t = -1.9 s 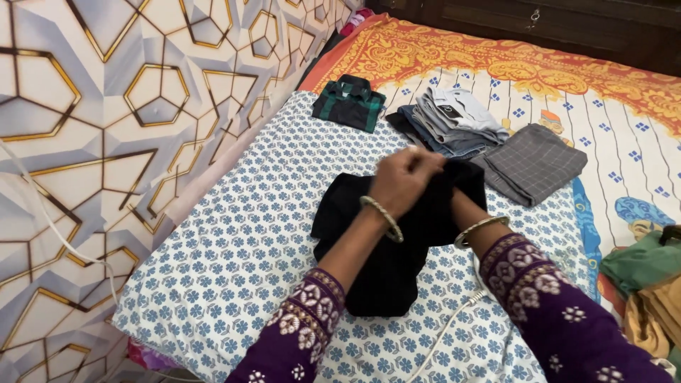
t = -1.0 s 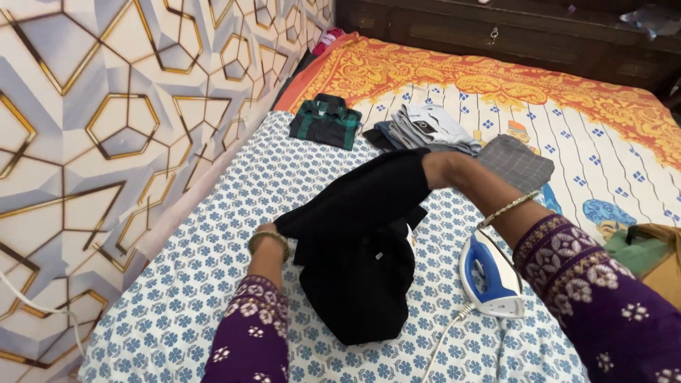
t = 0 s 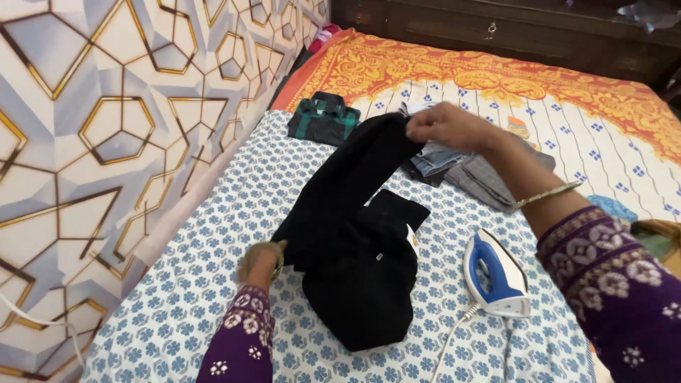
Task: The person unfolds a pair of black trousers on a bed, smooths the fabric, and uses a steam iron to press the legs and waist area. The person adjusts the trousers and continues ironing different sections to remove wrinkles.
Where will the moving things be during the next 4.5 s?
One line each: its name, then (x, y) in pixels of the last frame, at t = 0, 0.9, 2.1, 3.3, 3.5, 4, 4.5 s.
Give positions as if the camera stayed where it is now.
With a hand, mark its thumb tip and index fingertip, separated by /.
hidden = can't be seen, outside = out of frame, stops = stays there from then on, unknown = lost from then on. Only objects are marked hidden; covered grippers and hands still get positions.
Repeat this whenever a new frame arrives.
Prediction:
black trousers: (353, 245) (350, 259) (360, 253) (358, 259) (351, 244) (356, 255) (360, 251)
left hand: (279, 239)/(250, 257) (313, 190)/(289, 173) (331, 154)/(342, 163) (353, 159)/(353, 158) (322, 118)/(320, 124) (327, 149)/(328, 151) (370, 145)/(355, 123)
right hand: (409, 134)/(411, 140) (385, 178)/(384, 171) (373, 170)/(388, 165) (384, 160)/(386, 167) (378, 185)/(382, 189) (366, 175)/(366, 169) (375, 137)/(377, 165)

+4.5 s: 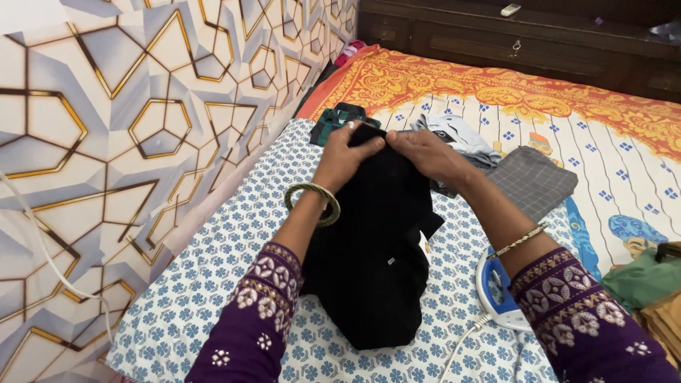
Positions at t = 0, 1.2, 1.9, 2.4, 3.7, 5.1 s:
black trousers: (372, 239) (373, 247) (370, 236) (370, 267) (376, 268) (473, 133)
left hand: (386, 143)/(374, 125) (353, 142)/(353, 145) (371, 172)/(350, 153) (340, 221)/(329, 209) (354, 196)/(351, 197) (388, 25)/(388, 32)
right hand: (391, 137)/(392, 162) (430, 156)/(430, 164) (447, 156)/(444, 154) (441, 234)/(432, 220) (416, 237)/(429, 232) unknown

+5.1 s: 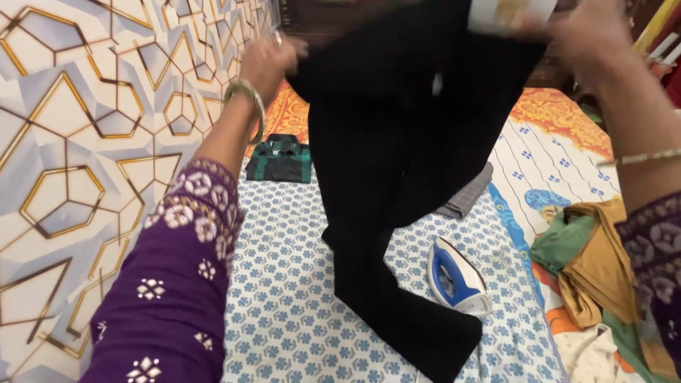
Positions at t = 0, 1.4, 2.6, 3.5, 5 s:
black trousers: (394, 149) (342, 313) (317, 282) (321, 291) (327, 244)
left hand: (291, 61)/(293, 67) (255, 284)/(250, 268) (183, 210)/(198, 200) (255, 223)/(239, 225) (230, 277)/(212, 277)

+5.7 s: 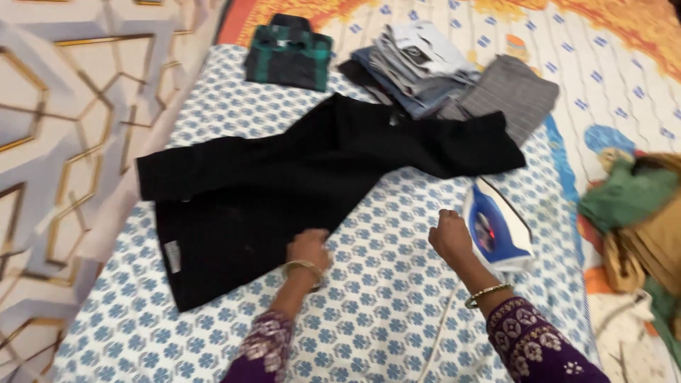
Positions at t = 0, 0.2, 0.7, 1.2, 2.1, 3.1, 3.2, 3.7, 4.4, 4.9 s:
black trousers: (303, 176) (295, 177) (295, 177) (295, 177) (295, 177) (305, 178) (303, 181) (290, 201) (301, 214) (292, 221)
blue and white steam iron: (497, 227) (491, 228) (489, 233) (570, 290) (554, 288) stops
left hand: (327, 251)/(322, 235) (422, 241)/(413, 235) (425, 247)/(419, 247) (522, 284)/(512, 288) (381, 210)/(365, 193) (324, 211)/(313, 192) (328, 211)/(322, 192) (325, 225)/(312, 227) (345, 199)/(333, 184) (327, 209)/(319, 210)
right hand: (434, 229)/(443, 215) (456, 243)/(460, 228) (455, 246)/(469, 225) (541, 312)/(546, 295) (430, 212)/(432, 194) (397, 166)/(402, 149) (399, 167)/(408, 144) (463, 166)/(460, 162) (502, 169)/(520, 140) (517, 169)/(536, 162)

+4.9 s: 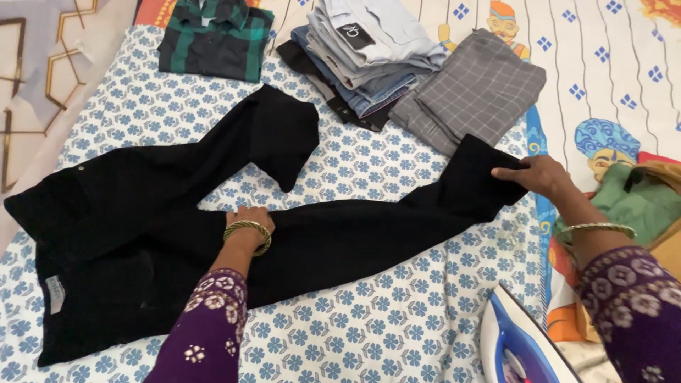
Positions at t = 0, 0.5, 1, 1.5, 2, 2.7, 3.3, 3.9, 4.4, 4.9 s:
black trousers: (229, 234) (239, 220) (242, 222) (234, 235) (236, 234) (243, 230) (233, 225) stops
folded grey checked trousers: (473, 94) (473, 94) (473, 94) (473, 94) (473, 94) (473, 94) (473, 94) (487, 98) (511, 76) (489, 76)
left hand: (269, 221)/(263, 220) (267, 203)/(262, 197) (263, 218)/(260, 193) (345, 223)/(338, 190) (339, 223)/(318, 199) (392, 213)/(374, 182) (405, 182)/(380, 161) (429, 94)/(411, 102) (463, 77)/(447, 69) (450, 155)/(442, 124)
right hand: (496, 176)/(523, 166) (558, 160)/(577, 159) (599, 148)/(600, 156) (392, 198)/(406, 173) (502, 156)/(518, 169) (514, 139)/(528, 152) (491, 128)/(499, 123) (509, 99)/(527, 106) (539, 59)/(572, 42) (472, 141)/(489, 116)

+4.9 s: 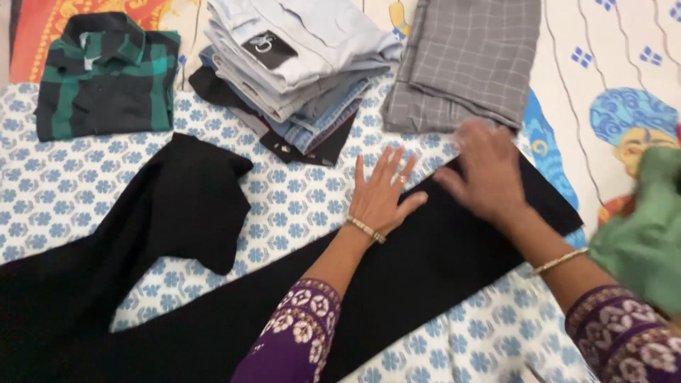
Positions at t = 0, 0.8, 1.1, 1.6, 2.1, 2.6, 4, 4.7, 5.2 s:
black trousers: (186, 330) (186, 330) (186, 330) (186, 330) (178, 325) (167, 350) (136, 370) (136, 370) (180, 335)
left hand: (420, 196)/(403, 157) (331, 292)/(312, 250) (260, 337)/(238, 298) outside/(104, 378) outside outside outside (77, 362)/(69, 348) (93, 281)/(70, 251)
right hand: (444, 176)/(459, 140) (416, 242)/(431, 194) (416, 239)/(446, 198) (229, 371)/(224, 321) (212, 370)/(205, 323) outside/(230, 329) outside (143, 318)/(163, 279) (220, 219)/(271, 191)

